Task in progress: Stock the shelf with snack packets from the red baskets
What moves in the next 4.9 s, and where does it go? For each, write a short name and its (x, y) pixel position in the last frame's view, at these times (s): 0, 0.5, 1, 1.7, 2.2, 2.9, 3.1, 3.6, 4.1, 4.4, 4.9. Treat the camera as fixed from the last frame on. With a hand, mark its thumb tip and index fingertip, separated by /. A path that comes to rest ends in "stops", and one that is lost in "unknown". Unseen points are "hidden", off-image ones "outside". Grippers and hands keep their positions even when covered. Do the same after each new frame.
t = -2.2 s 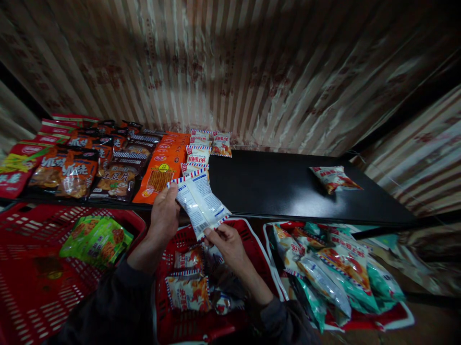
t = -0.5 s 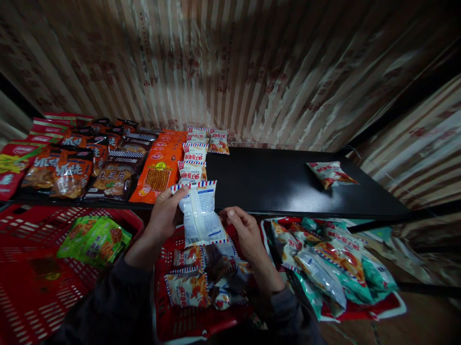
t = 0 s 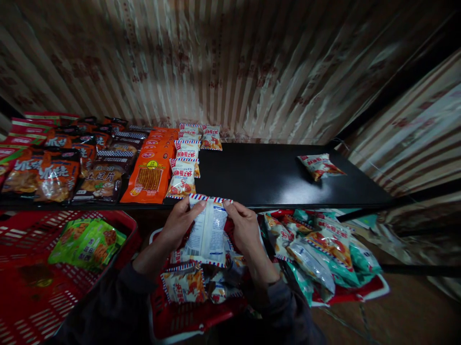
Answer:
white snack packet with striped edges: (207, 230) (219, 219) (215, 210) (209, 197) (219, 190) (221, 193) (214, 197) (204, 203) (199, 193) stops
left hand: (208, 201)/(207, 202) (221, 224)/(220, 211) (217, 214)/(215, 203) (207, 202)/(206, 189) (202, 201)/(208, 188) (207, 201)/(210, 197) (200, 195)/(206, 197) (192, 190)/(189, 195) (184, 187)/(178, 192) (182, 187)/(174, 192) (194, 189)/(192, 184)
right hand: (224, 202)/(220, 208) (238, 197)/(233, 201) (236, 199)/(240, 190) (226, 206)/(221, 199) (224, 212)/(229, 188) (232, 202)/(226, 196) (226, 206)/(221, 201) (220, 208)/(213, 202) (205, 216)/(208, 217) (205, 221)/(205, 220) (200, 223)/(200, 222)

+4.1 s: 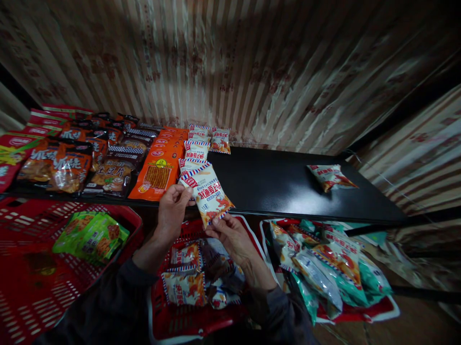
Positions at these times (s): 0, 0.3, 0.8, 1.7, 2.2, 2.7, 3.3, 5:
white snack packet with striped edges: (208, 196) (207, 200) (207, 198) (207, 201) (207, 203) (211, 204) (214, 205) (236, 171)
left hand: (194, 188)/(188, 192) (192, 187)/(184, 193) (205, 191)/(202, 186) (204, 191)/(204, 184) (203, 188)/(204, 185) (207, 189)/(208, 186) (210, 191)/(212, 189) (230, 182)/(218, 168)
right hand: (213, 219)/(215, 220) (214, 224)/(213, 222) (208, 225)/(207, 224) (224, 214)/(217, 205) (225, 213)/(218, 201) (226, 209)/(220, 201) (230, 205)/(222, 201) (243, 178)/(243, 173)

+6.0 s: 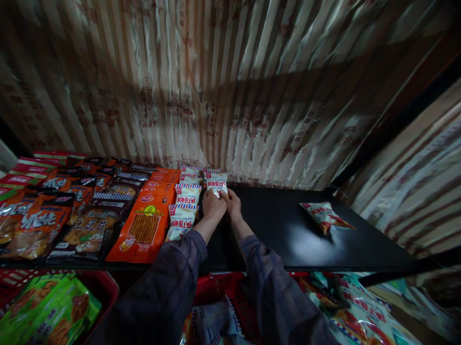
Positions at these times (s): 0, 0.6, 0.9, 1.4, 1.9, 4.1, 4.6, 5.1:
white snack packet with striped edges: (217, 186) (214, 188) (212, 188) (213, 186) (213, 186) (210, 195) stops
left hand: (220, 195)/(214, 190) (219, 194)/(215, 191) (218, 194)/(213, 190) (216, 192)/(214, 193) (215, 189)/(214, 192) outside (183, 281)/(181, 279) (187, 275)/(187, 275)
right hand: (221, 191)/(221, 188) (219, 192)/(219, 190) (219, 193)/(218, 191) (216, 191)/(221, 188) (214, 189)/(218, 184) (196, 318)/(190, 309) (219, 286)/(197, 288) (202, 312)/(195, 289)

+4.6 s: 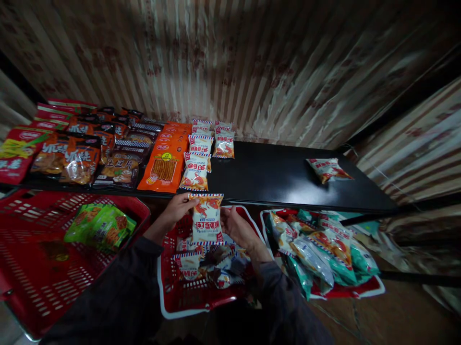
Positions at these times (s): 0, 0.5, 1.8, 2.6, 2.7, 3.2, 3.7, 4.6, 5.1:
white snack packet with striped edges: (207, 218) (211, 216) (195, 251) (206, 240) (209, 237) (216, 224) (214, 223) (219, 226) (219, 219)
left hand: (202, 201)/(199, 203) (205, 197)/(203, 201) (198, 246)/(199, 238) (203, 240)/(204, 235) (205, 237)/(204, 230) (210, 211)/(210, 208) (206, 204)/(206, 209) (212, 208)/(214, 210) (214, 210)/(216, 209)
right hand: (229, 206)/(211, 210) (216, 219)/(210, 210) (205, 235)/(204, 233) (204, 234)/(208, 217) (209, 231)/(215, 214) (221, 223)/(221, 205) (226, 207)/(220, 206) (228, 200)/(227, 205) (229, 197)/(228, 202)

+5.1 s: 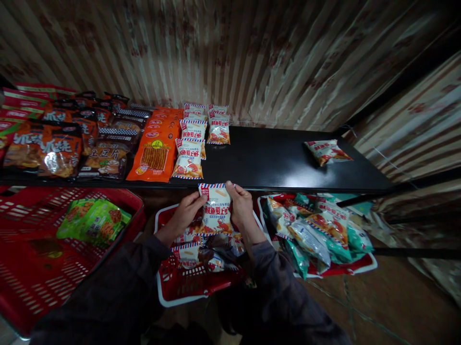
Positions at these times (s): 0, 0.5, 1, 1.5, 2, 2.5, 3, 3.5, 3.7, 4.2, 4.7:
white snack packet with striped edges: (216, 207) (216, 207) (217, 204) (205, 180) (199, 174) (199, 173) (204, 170) (205, 170) (206, 169) (213, 165) (205, 174)
left hand: (210, 198)/(213, 197) (219, 208)/(216, 199) (216, 207)/(216, 195) (201, 183)/(199, 172) (197, 176)/(195, 167) (197, 175)/(193, 167) (204, 184)/(200, 164) (205, 184)/(200, 164) (207, 185)/(202, 165) (209, 183)/(193, 164) (201, 185)/(211, 175)
right hand: (226, 184)/(225, 189) (228, 182)/(226, 188) (231, 180)/(229, 185) (220, 192)/(214, 180) (213, 193)/(213, 180) (214, 190)/(213, 181) (218, 187)/(217, 179) (215, 189)/(217, 177) (215, 189)/(219, 177) (219, 188)/(225, 173) (218, 203)/(205, 190)

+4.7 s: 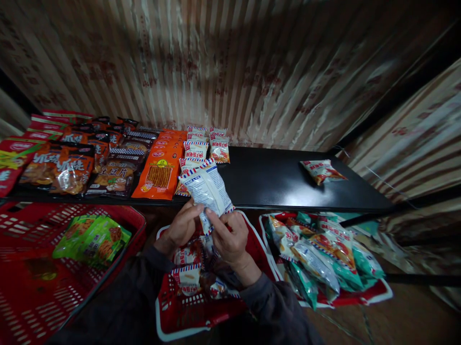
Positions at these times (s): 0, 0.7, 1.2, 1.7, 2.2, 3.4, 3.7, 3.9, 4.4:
white snack packet with striped edges: (207, 194) (212, 207) (221, 212) (217, 215) (222, 215) (204, 192) (204, 193) (203, 192) (207, 189)
left hand: (203, 204)/(212, 194) (215, 216)/(219, 203) (218, 217)/(220, 202) (215, 209)/(217, 203) (220, 216)/(224, 207) (201, 194)/(203, 185) (203, 195)/(203, 186) (203, 196)/(202, 186) (204, 197)/(206, 185)
right hand: (219, 222)/(207, 209) (238, 202)/(235, 189) (231, 201)/(229, 197) (232, 199)/(226, 203) (239, 195)/(236, 205) (220, 203)/(217, 198) (220, 203)/(219, 198) (222, 202)/(222, 193) (220, 212)/(218, 197)

